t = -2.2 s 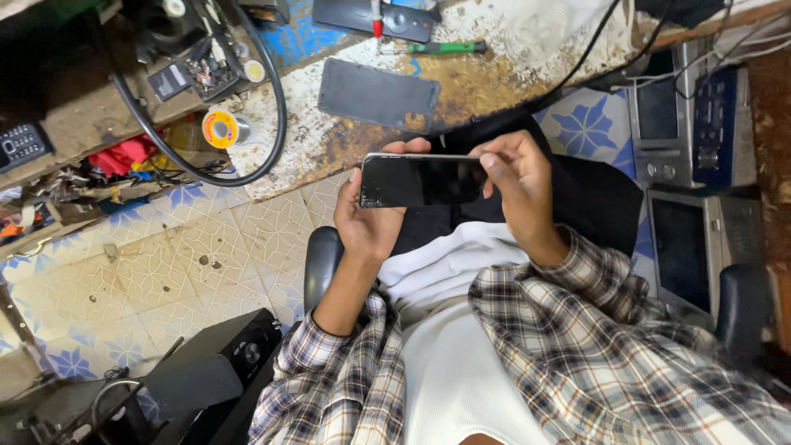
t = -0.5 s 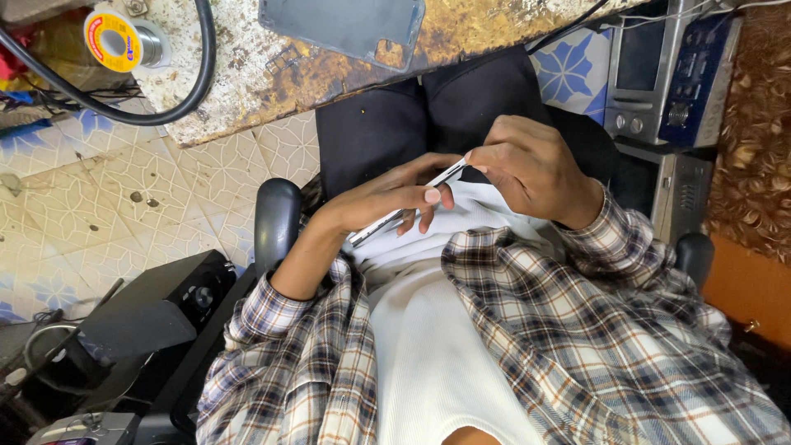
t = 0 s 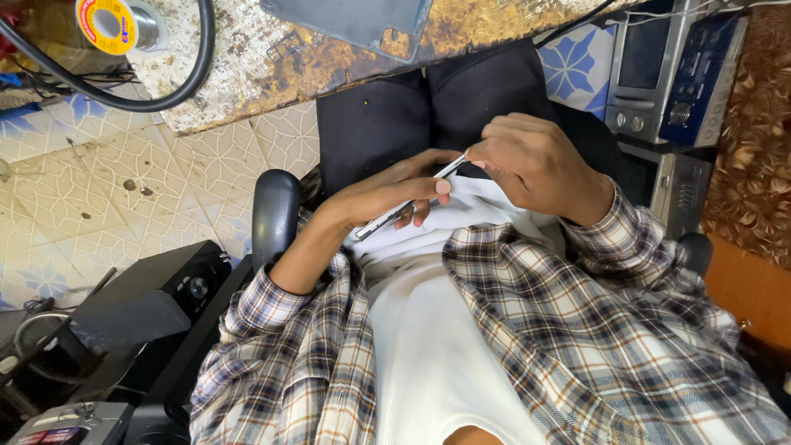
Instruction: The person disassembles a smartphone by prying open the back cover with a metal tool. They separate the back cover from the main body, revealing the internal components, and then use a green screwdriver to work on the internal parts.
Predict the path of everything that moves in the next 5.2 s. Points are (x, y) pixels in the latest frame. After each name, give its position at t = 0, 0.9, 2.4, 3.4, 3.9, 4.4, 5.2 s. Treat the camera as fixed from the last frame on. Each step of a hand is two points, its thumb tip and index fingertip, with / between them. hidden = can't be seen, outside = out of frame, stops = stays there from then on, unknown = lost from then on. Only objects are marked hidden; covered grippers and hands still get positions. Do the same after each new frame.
smartphone body with black screen and Nokia battery: (413, 198) (431, 199) (443, 213) (440, 213) (419, 217) stops
silver phone back frame: (413, 197) (432, 198) (443, 212) (439, 209) (419, 216) stops
left hand: (449, 187)/(466, 163) (471, 189)/(489, 150) (470, 205)/(496, 173) (475, 194)/(495, 177) (463, 207)/(473, 203) (462, 202)/(472, 200) (465, 206)/(470, 207)
right hand: (475, 154)/(467, 161) (491, 160)/(482, 158) (504, 175)/(496, 181) (496, 173)/(490, 170) (478, 189)/(469, 188) (478, 188)/(470, 188) (476, 191)/(482, 198)

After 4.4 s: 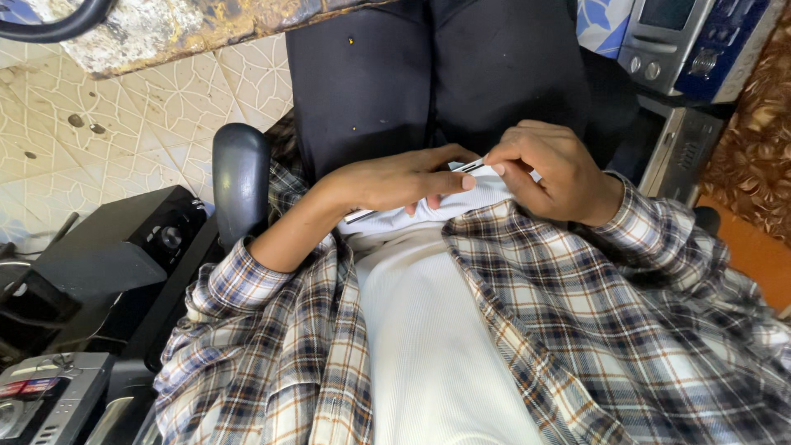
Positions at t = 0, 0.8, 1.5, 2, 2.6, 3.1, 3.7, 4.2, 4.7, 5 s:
smartphone body with black screen and Nokia battery: (415, 190) (419, 192) (416, 189) (419, 197) (479, 181) (479, 180) (444, 187) (488, 182) (496, 192) (493, 185)
silver phone back frame: (415, 189) (419, 190) (415, 185) (419, 196) (479, 178) (479, 177) (442, 185) (468, 189) (500, 195) (496, 186)
thin metal pry blade: hidden hidden hidden hidden hidden hidden hidden (530, 158) (565, 123) hidden
left hand: (474, 181)/(481, 171) (474, 181)/(475, 176) (470, 185)/(465, 179) (475, 184)/(484, 177) (487, 194)/(530, 166) (486, 192)/(523, 163) (497, 180)/(522, 138) (493, 195)/(522, 172) (492, 228)/(530, 150) (472, 223)/(522, 126)
right hand: (493, 162)/(482, 160) (489, 164)/(495, 171) (475, 150)/(473, 153) (495, 166)/(502, 162) (511, 183)/(493, 172) (507, 179)/(492, 170) (492, 156)/(484, 157) (501, 177)/(506, 176) (545, 137)/(543, 132) (558, 178)/(545, 162)

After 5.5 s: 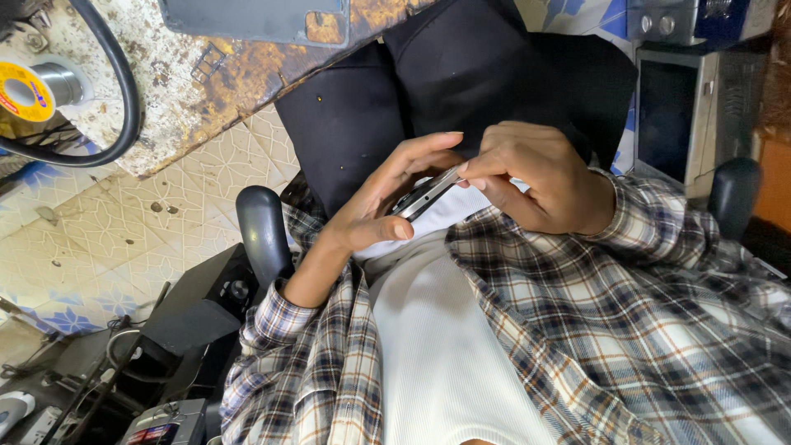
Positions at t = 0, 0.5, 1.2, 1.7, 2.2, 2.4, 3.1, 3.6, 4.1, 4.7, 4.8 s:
smartphone body with black screen and Nokia battery: (426, 197) (421, 185) (419, 178) (374, 175) (331, 168) (301, 168) (293, 143) (304, 114) (313, 103) (324, 88) (327, 80)
silver phone back frame: (429, 195) (421, 180) (417, 168) (352, 164) (316, 182) (298, 189) (285, 169) (282, 167) stops
thin metal pry blade: hidden hidden (479, 118) (407, 41) hidden hidden hidden hidden hidden hidden hidden
left hand: (404, 239)/(451, 134) (411, 206)/(448, 130) (411, 207)/(446, 124) (325, 164)/(393, 102) (264, 142)/(314, 83) (236, 160)/(270, 88) (194, 169)/(228, 81) (186, 154)/(211, 73) (194, 149)/(214, 73) (188, 151)/(210, 72) (181, 152)/(204, 73)
right hand: (473, 178)/(452, 175) (460, 154)/(454, 159) (460, 138)/(455, 139) (431, 41)/(416, 38) outside (348, 153)/(337, 58) (333, 219)/(314, 130) (361, 162)/(311, 146) (373, 147)/(317, 130) (382, 132)/(324, 111) (386, 125)/(327, 101)

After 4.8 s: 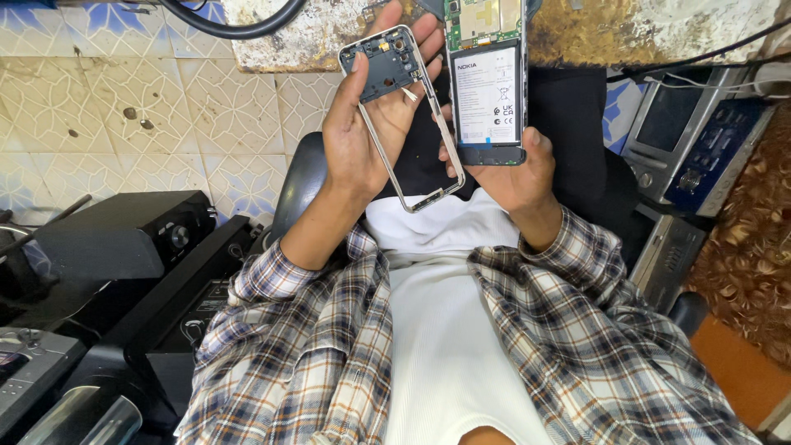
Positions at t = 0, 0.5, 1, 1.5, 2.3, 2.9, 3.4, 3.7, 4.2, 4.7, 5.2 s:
smartphone body with black screen and Nokia battery: (487, 72) (512, 62) (528, 66) (533, 65) (524, 63) stops
silver phone back frame: (402, 117) (375, 95) (377, 80) (382, 73) (401, 37) (414, 11) (429, 2) stops
small white phone side button: (409, 94) (379, 67) (379, 53) (375, 44) hidden hidden (329, 1) hidden hidden hidden hidden
left hand: (361, 57)/(396, 8) (312, 32)/outside (307, 14)/outside (310, 11)/outside unknown
right hand: (527, 129)/(461, 90) (568, 112)/(471, 88) (586, 108)/(484, 95) (590, 106)/(493, 96) (584, 105)/(483, 94) stops

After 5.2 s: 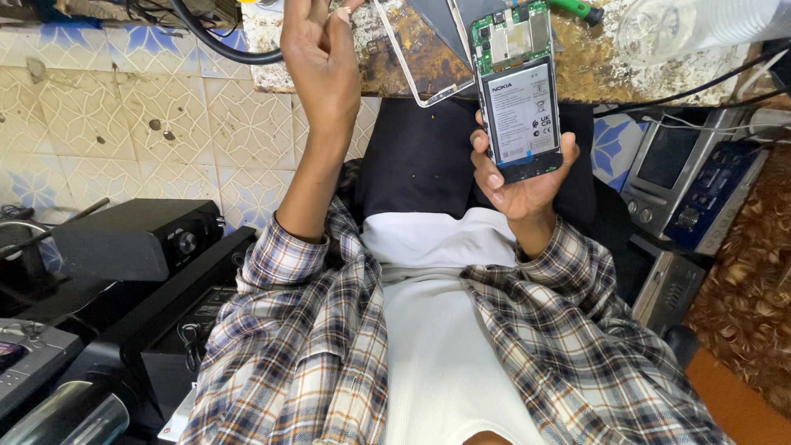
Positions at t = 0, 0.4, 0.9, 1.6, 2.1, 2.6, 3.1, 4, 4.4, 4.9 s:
smartphone body with black screen and Nokia battery: (518, 91) (517, 91) (512, 101) (499, 103) (482, 109) (469, 109) (460, 122) (453, 124) stops
left hand: (337, 14)/outside (335, 5)/outside (414, 54)/outside (486, 111)/(479, 102) (482, 101)/(475, 80) (479, 92)/(480, 97) (462, 113)/(454, 98) (448, 123)/(458, 96) (444, 131)/(459, 83) (443, 131)/(456, 83)
right hand: (572, 135)/(481, 118) (571, 134)/(481, 118) (569, 143)/(476, 131) (552, 150)/(477, 122) (497, 166)/(454, 142) (477, 168)/(442, 145) (460, 178)/(451, 137) (452, 167)/(443, 136) stops

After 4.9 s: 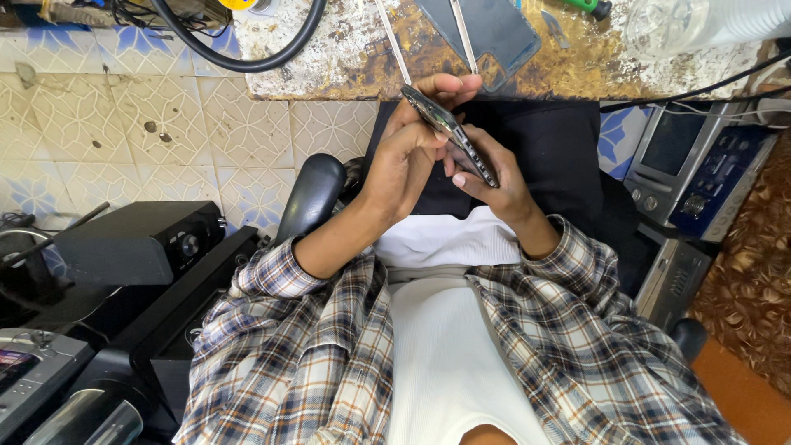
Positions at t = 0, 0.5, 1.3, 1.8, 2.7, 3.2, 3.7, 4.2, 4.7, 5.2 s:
smartphone body with black screen and Nokia battery: (452, 132) (454, 130) (463, 125) (479, 139) (471, 136) (472, 139) (471, 138) (467, 135) (465, 128) (453, 128)
left hand: (444, 140)/(456, 90) (448, 133)/(456, 99) (462, 121)/(456, 109) (462, 137)/(487, 62) (454, 103)/(463, 103) (457, 107)/(461, 106) (457, 105)/(470, 93) (457, 99)/(470, 86) (455, 97)/(466, 77) (438, 92)/(452, 78)
right hand: (453, 176)/(444, 142) (454, 175)/(441, 138) (466, 178)/(442, 146) (502, 174)/(474, 196) (502, 154)/(498, 154) (495, 153)/(500, 155) (496, 153)/(500, 152) (495, 144)/(501, 145) (499, 136)/(503, 137) (485, 164)/(491, 141)

